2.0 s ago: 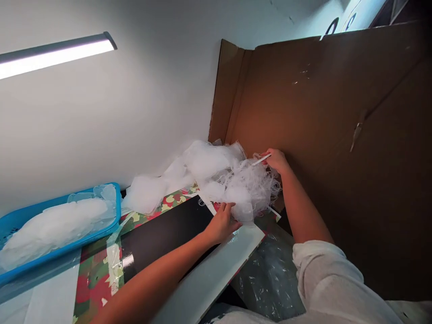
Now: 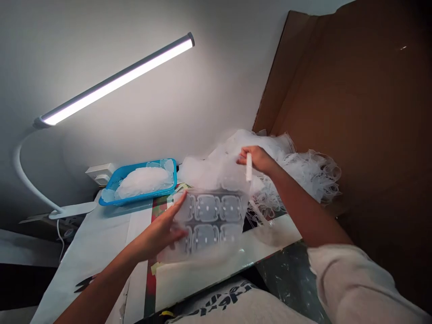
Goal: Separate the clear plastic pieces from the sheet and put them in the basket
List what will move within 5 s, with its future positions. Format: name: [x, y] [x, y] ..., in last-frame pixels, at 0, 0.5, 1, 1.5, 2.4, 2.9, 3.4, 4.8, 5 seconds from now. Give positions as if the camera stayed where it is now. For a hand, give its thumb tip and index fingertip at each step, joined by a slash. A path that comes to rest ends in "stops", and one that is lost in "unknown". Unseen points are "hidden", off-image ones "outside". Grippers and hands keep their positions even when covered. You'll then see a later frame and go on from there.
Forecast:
white pen-shaped tool: [254, 222] [249, 229] [279, 209] [255, 232] [263, 200] [249, 197] [254, 205] [247, 182] [247, 183]
clear die-cut plastic sheet: [208, 221] [206, 214] [209, 215] [211, 216] [218, 232] [217, 232] [216, 229] [217, 233] [217, 233]
left hand: [187, 230]/[184, 194] [174, 216]/[173, 196] [177, 203]/[183, 196] [198, 235]/[201, 221] [228, 237]/[232, 214] [231, 228]/[234, 210] [230, 227]/[233, 210] [226, 198]/[222, 203] [222, 199]/[218, 205]

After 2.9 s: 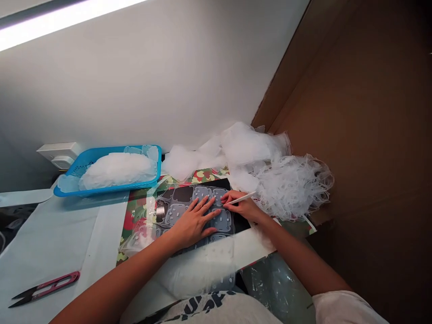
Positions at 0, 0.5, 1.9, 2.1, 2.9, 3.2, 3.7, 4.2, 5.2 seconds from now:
white pen-shaped tool: [240, 199] [245, 209] [240, 184] [240, 184] [240, 192] [222, 199] [215, 211] [241, 193] [229, 183]
bunch of clear plastic pieces: hidden hidden [215, 200] [213, 199] hidden hidden hidden [198, 198] [147, 222]
left hand: [217, 231]/[222, 211] [216, 230]/[221, 212] [215, 199]/[210, 203] [210, 199]/[206, 205] [198, 220]/[200, 205] [198, 221]/[203, 207] [198, 221]/[203, 209] [207, 183]/[206, 199] [159, 205]/[165, 203]
right hand: [225, 206]/[230, 208] [225, 209]/[228, 213] [219, 191]/[228, 194] [224, 187]/[231, 191] [223, 187]/[226, 192] [206, 204]/[211, 207] [207, 201]/[208, 204] [219, 193]/[223, 196] [210, 184]/[216, 188]

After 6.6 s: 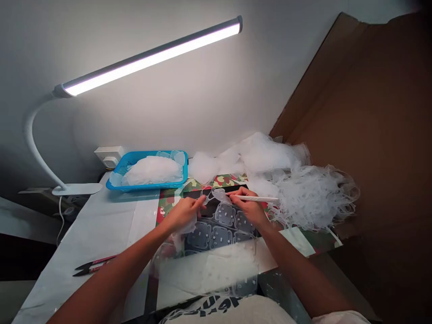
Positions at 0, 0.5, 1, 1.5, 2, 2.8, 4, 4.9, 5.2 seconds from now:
white pen-shaped tool: [257, 198] [232, 190] [246, 189] [248, 219] [247, 221] [271, 214] [265, 192] [263, 214] [264, 208]
clear die-cut plastic sheet: [217, 238] [218, 238] [218, 234] [216, 235] [215, 234] [222, 236] [223, 229] [210, 226] [210, 224]
bunch of clear plastic pieces: [189, 223] [197, 218] [179, 211] hidden hidden [216, 211] [210, 207] hidden hidden
left hand: [206, 201]/[203, 215] [210, 206]/[206, 210] [185, 198]/[179, 207] [208, 232]/[223, 221] [207, 231]/[221, 221] [231, 199]/[230, 212] [214, 200]/[215, 200] [224, 234]/[234, 218] [223, 236]/[235, 219]
right hand: [231, 197]/[233, 203] [214, 198]/[222, 200] [228, 189]/[233, 193] [230, 219]/[235, 222] [229, 220]/[233, 224] [246, 207]/[248, 212] [245, 193]/[250, 197] [245, 214]/[248, 218] [251, 199]/[248, 200]

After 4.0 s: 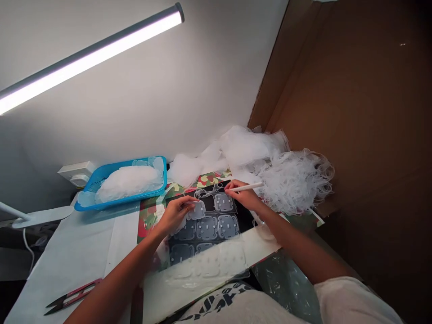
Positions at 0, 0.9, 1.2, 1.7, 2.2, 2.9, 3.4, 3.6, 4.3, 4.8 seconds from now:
white pen-shaped tool: [246, 187] [246, 209] [247, 203] [253, 211] [242, 199] [244, 196] [244, 196] [254, 194] [255, 206] [250, 200]
clear die-cut plastic sheet: [206, 232] [195, 231] [194, 229] [210, 236] [210, 237] [209, 238] [210, 237] [210, 236] [210, 236] [204, 226]
bunch of clear plastic pieces: [192, 212] hidden hidden [210, 215] [210, 226] [212, 223] [211, 221] [212, 211] [212, 213] [215, 229]
left hand: [195, 204]/[197, 204] [211, 236]/[221, 217] [211, 238]/[222, 218] [224, 199]/[223, 214] [226, 216]/[223, 217] [223, 215]/[220, 215] [221, 210]/[217, 213] [217, 202]/[212, 204] [224, 210]/[219, 208] [223, 237]/[220, 233]
right hand: [226, 191]/[232, 195] [229, 212]/[233, 215] [234, 196]/[232, 197] [231, 210]/[235, 214] [225, 209]/[228, 211] [226, 206]/[232, 209] [223, 201]/[228, 206] [232, 197]/[237, 202] [232, 211]/[237, 214] [238, 191]/[237, 195]

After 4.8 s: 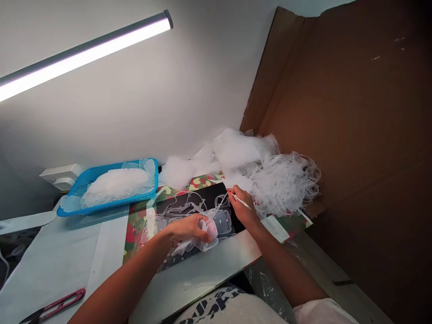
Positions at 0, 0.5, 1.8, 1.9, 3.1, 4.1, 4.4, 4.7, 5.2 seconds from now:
white pen-shaped tool: [241, 202] [242, 203] [249, 201] [249, 200] [252, 214] [247, 194] [233, 215] [230, 220] [230, 240]
clear die-cut plastic sheet: [196, 229] [193, 233] [193, 229] [194, 229] [190, 238] [184, 224] stops
bunch of clear plastic pieces: [206, 232] [200, 229] [214, 238] [212, 236] hidden [117, 178] stops
left hand: [213, 240]/[210, 236] [213, 222]/[210, 225] [222, 242]/[221, 241] [220, 239]/[221, 237] unknown
right hand: [229, 193]/[229, 197] [223, 214]/[231, 218] [227, 200]/[232, 205] [230, 198]/[234, 203] [241, 198]/[240, 194] [231, 187]/[227, 190] [212, 219]/[211, 220] [213, 225]/[216, 227] [214, 224]/[213, 226]

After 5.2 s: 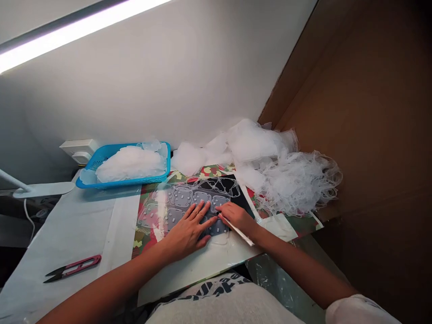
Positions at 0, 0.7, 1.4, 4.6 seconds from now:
white pen-shaped tool: [238, 230] [252, 192] [236, 203] hidden
left hand: [209, 235]/[219, 218] [223, 203]/[219, 204] [197, 224]/[201, 210] [199, 234]/[201, 213]
right hand: [224, 213]/[222, 215] [231, 195]/[236, 200] [219, 201]/[224, 205] unknown

